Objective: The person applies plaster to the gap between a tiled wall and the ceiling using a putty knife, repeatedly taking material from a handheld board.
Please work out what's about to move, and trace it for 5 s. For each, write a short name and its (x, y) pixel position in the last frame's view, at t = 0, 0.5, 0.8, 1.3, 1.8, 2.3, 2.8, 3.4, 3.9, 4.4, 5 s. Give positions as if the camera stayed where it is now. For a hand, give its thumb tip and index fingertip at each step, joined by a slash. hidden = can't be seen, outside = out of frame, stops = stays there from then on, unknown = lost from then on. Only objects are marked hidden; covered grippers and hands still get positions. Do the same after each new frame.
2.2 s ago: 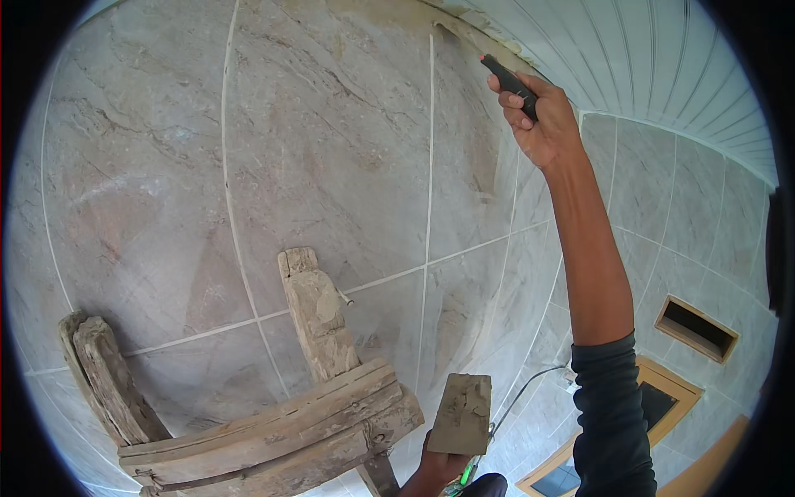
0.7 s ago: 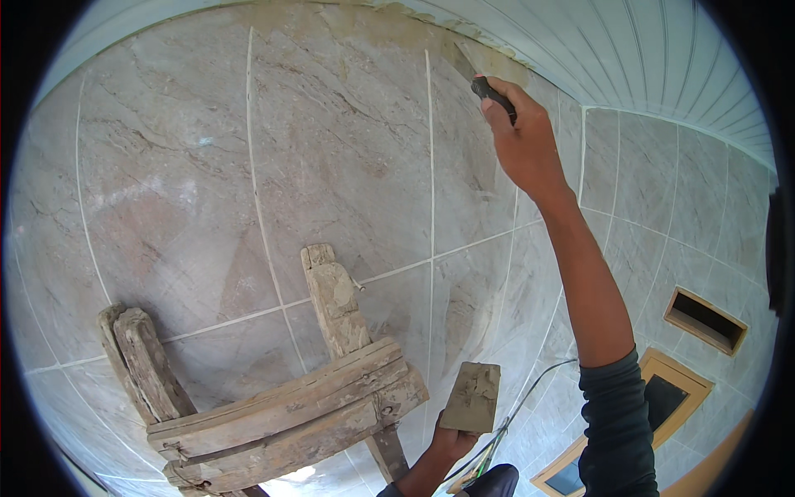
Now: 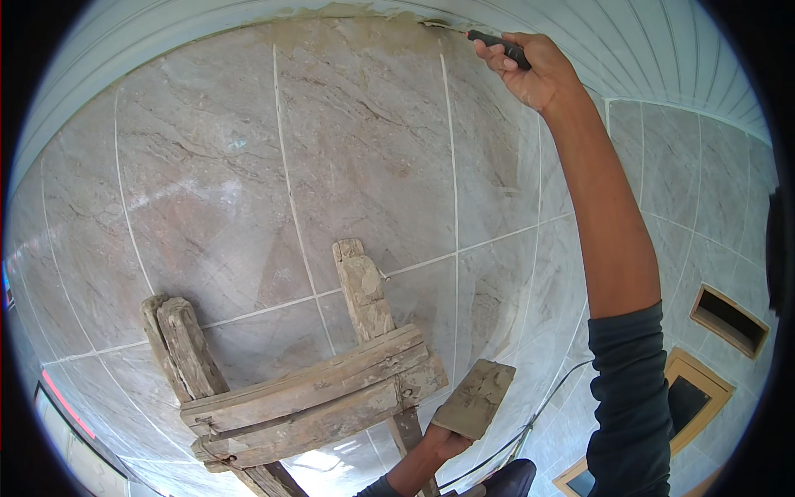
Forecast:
putty knife with black handle: (473, 36) (397, 36) (272, 15) (453, 19) (551, 69) (506, 74) (477, 66) (493, 30) (467, 66) (454, 86) (553, 368)
left hand: (459, 396)/(477, 391) (450, 395)/(470, 389) (454, 394)/(473, 387) (453, 398)/(473, 391) (450, 399)/(471, 391) (447, 401)/(469, 396) (450, 401)/(468, 393) (449, 398)/(471, 390) (451, 400)/(472, 393) (444, 396)/(466, 389) (464, 382)/(490, 377)
right hand: (507, 40)/(490, 44) (440, 53)/(420, 32) (326, 7)/(294, 1) (506, 31)/(476, 19) (581, 86)/(563, 64) (520, 98)/(519, 76) (510, 78)/(486, 76) (528, 32)/(507, 38) (475, 93)/(479, 67) (461, 115)/(463, 88) (586, 373)/(558, 370)

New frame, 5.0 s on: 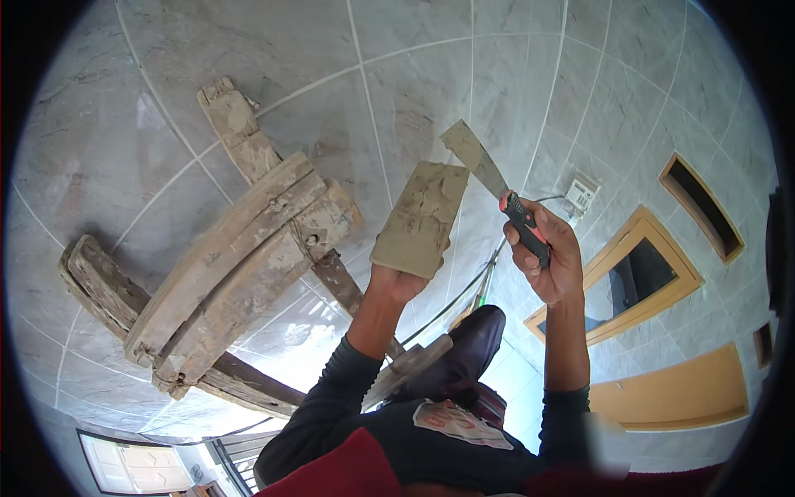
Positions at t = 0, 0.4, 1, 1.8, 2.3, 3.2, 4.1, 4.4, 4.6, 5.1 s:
putty knife with black handle: (504, 198) (508, 243) (518, 230) (551, 234) (539, 256) outside hidden outside outside outside
rectangular plaster board (trowel): (421, 219) (441, 222) (432, 222) (444, 232) (448, 233) (423, 231) (414, 230) (408, 226) (410, 228) (412, 232)
left hand: (400, 218)/(430, 208) (431, 219)/(462, 214) (420, 221)/(450, 212) (419, 226)/(450, 226) (416, 222)/(450, 221) (400, 231)/(425, 221) (394, 239)/(416, 223) (404, 240)/(417, 221) (405, 244)/(419, 227) (387, 239)/(410, 223)
right hand: (547, 208)/(511, 200) (539, 251)/(514, 246) (529, 263)/(531, 238) (578, 251)/(561, 240) (565, 265)/(549, 258) (553, 2)/outside unknown

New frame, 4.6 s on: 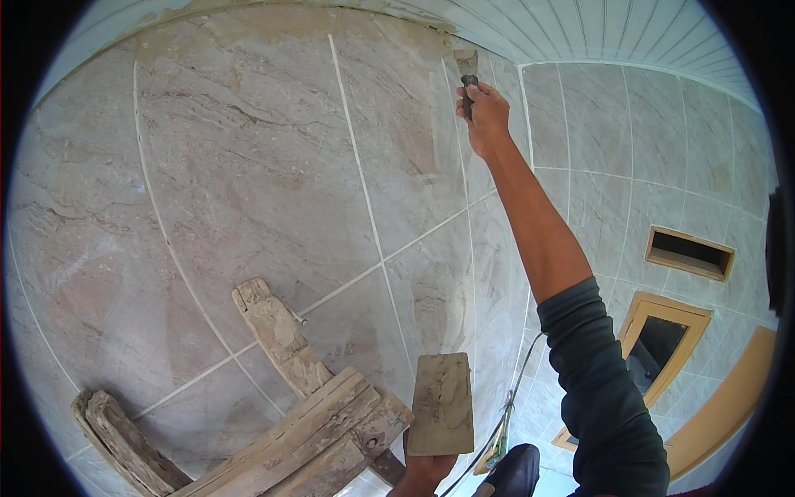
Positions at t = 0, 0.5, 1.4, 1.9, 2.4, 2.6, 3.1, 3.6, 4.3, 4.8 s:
putty knife with black handle: (468, 80) (474, 94) (485, 69) (447, 53) (376, 56) (451, 182) (519, 362) (566, 362) (567, 386) (555, 401)
rectangular plaster board (trowel): (441, 404) (442, 407) (443, 406) (445, 405) (424, 399) (420, 393) (456, 385) (466, 388) (468, 390) (482, 396)
left hand: (439, 420)/(448, 401) (421, 418)/(438, 398) (411, 427)/(438, 406) (418, 420)/(439, 405) (403, 410)/(416, 391) (397, 402)/(414, 382) (451, 388)/(477, 370) (457, 393)/(483, 379) (442, 399)/(469, 379) (463, 409)/(464, 371)
right hand: (468, 87)/(465, 83) (493, 105)/(475, 97) (493, 72)/(483, 74) (446, 58)/(441, 63) (380, 70)/(374, 63) (479, 215)/(461, 184) (541, 375)/(532, 360) (592, 378)/(579, 357) (592, 398)/(583, 377) (579, 405)/(564, 397)

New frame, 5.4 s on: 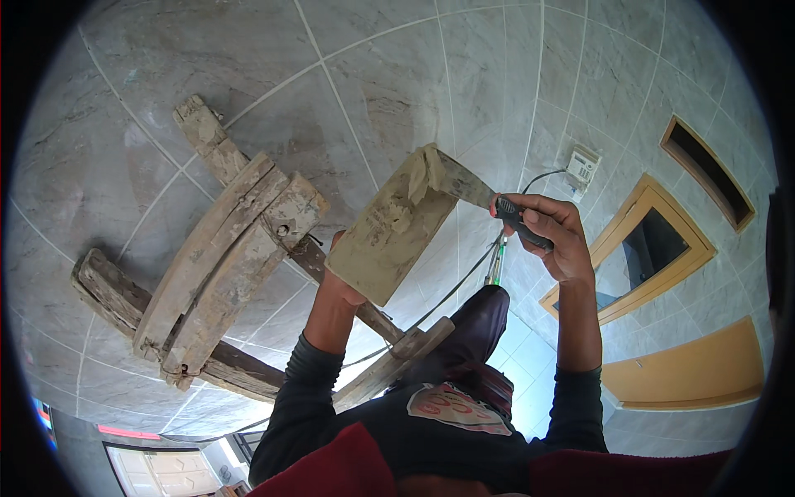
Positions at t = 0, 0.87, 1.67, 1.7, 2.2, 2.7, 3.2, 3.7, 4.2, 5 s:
putty knife with black handle: (493, 204) (502, 220) outside outside outside outside hidden outside outside outside
rectangular plaster board (trowel): (395, 226) (378, 220) (140, 222) (132, 228) (132, 246) (141, 251) (144, 238) (141, 243) stops
left hand: (348, 223)/(386, 213) (320, 207)/(366, 202) (121, 254)/(143, 202) (111, 260)/(128, 207) (118, 272)/(135, 229) (111, 282)/(128, 239) (124, 269)/(142, 227) (121, 276)/(137, 234) (125, 280)/(137, 241) (127, 284)/(142, 246)
right hand: (527, 211)/(506, 198) (538, 221)/(516, 208) (523, 19)/(483, 11) outside outside outside outside outside outside outside

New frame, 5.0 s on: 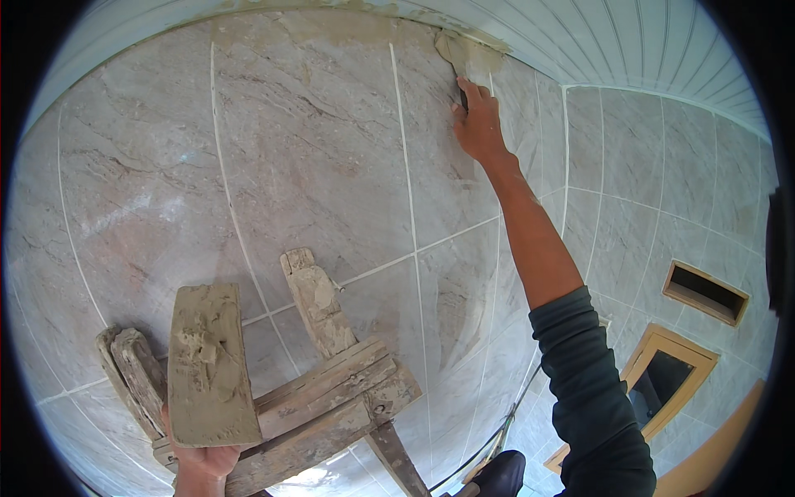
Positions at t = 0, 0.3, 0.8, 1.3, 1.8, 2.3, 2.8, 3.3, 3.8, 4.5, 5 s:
putty knife with black handle: (458, 78) (480, 90) (479, 84) (487, 42) (444, 37) (452, 63) (417, 71) (458, 80) (467, 43) (403, 262) (546, 344)
rectangular plaster board (trowel): (210, 365) (210, 364) (212, 358) (212, 353) (213, 356) (213, 356) (213, 360) (216, 354) (218, 357) (293, 366) (394, 363)
left hand: (173, 391)/(202, 363) (176, 385)/(202, 359) (180, 375)/(205, 352) (179, 374)/(207, 348) (176, 377)/(207, 351) (174, 376)/(208, 351) (174, 381)/(208, 358) (178, 374)/(209, 348) (189, 385)/(215, 358) (252, 381)/(293, 354) (371, 358)/(419, 338)
right hand: (457, 109)/(462, 80) (486, 119)/(480, 91) (508, 95)/(487, 90) (517, 48)/(496, 50) (472, 39)/(450, 41) (455, 86)/(458, 60) (422, 103)/(421, 72) (484, 88)/(462, 86) (499, 53)/(475, 50) (461, 295)/(435, 244) (577, 365)/(570, 346)

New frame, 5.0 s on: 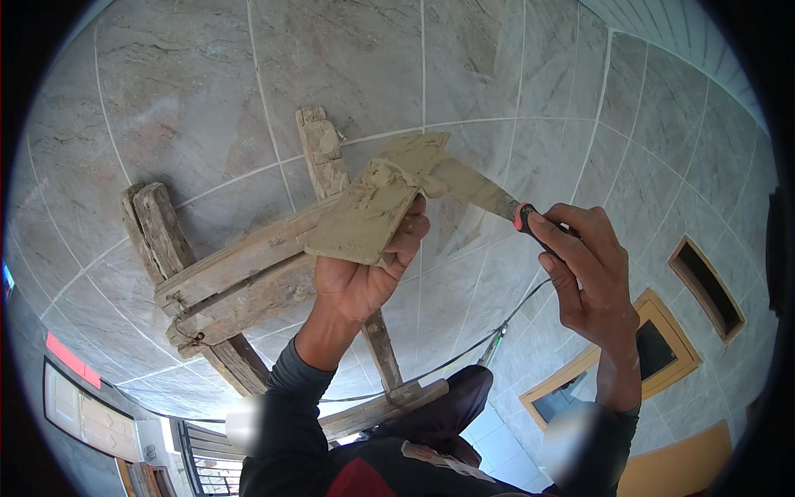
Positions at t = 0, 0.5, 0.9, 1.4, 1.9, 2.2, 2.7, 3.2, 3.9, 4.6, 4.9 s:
putty knife with black handle: (519, 215) (537, 219) (564, 227) (544, 270) (532, 220) (572, 178) (554, 21) (561, 13) (573, 15) outside outside
rectangular plaster board (trowel): (376, 203) (423, 216) (439, 214) (440, 214) (428, 203) (317, 171) (232, 185) (237, 191) (237, 198) (244, 201) (244, 199)
left hand: (358, 195)/(403, 183) (418, 209)/(457, 207) (428, 212)/(461, 211) (424, 208)/(460, 214) (427, 204)/(456, 208) (300, 182)/(336, 172) (222, 195)/(250, 182) (217, 202)/(252, 184) (203, 214)/(242, 187) (205, 222)/(247, 194) (205, 218)/(247, 191)
right hand: (550, 252)/(541, 221) (562, 254)/(556, 224) (584, 263)/(583, 232) (585, 279)/(556, 267) (541, 260)/(547, 231) (584, 216)/(585, 189) (560, 24)/(552, 23) (577, 25)/(564, 18) (587, 22)/(575, 20) outside outside

